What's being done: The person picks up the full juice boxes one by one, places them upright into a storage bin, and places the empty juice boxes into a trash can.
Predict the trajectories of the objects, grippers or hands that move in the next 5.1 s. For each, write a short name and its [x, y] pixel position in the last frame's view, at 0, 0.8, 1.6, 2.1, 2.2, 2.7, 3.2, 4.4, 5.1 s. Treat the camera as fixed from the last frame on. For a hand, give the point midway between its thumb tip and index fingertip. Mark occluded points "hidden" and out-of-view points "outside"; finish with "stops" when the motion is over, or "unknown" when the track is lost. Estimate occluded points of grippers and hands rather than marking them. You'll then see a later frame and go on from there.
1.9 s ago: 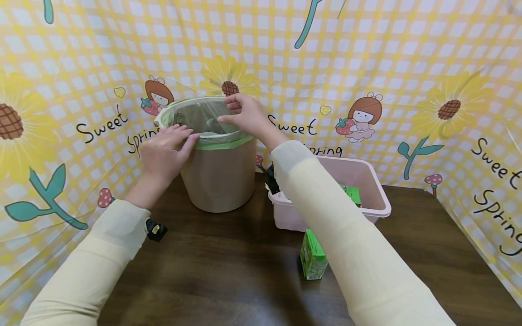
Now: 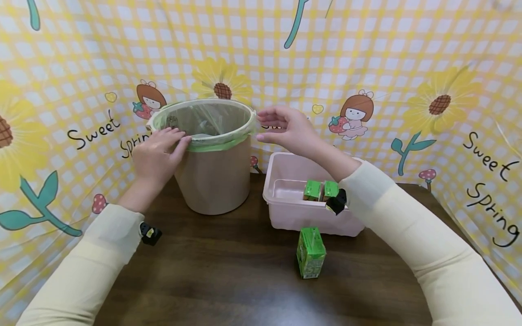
right hand: [250, 127] [279, 160] [301, 196] [306, 218] [307, 221] [305, 234] [302, 240] [300, 241] [295, 233]

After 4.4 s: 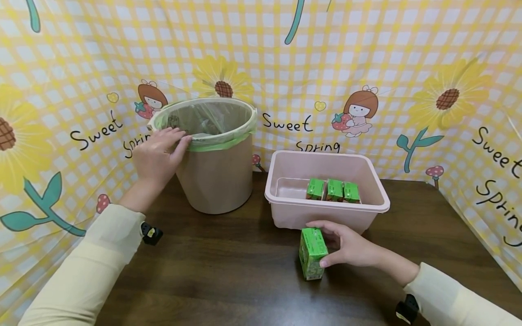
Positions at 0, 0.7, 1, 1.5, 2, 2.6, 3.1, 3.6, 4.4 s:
green juice box: [312, 254] [305, 247] [299, 232] [285, 182] [266, 143] [252, 98] [237, 91] [225, 103] [219, 114]
right hand: [302, 241] [296, 233] [292, 218] [277, 170] [260, 130] [248, 85] [232, 79] [218, 90] [209, 106]

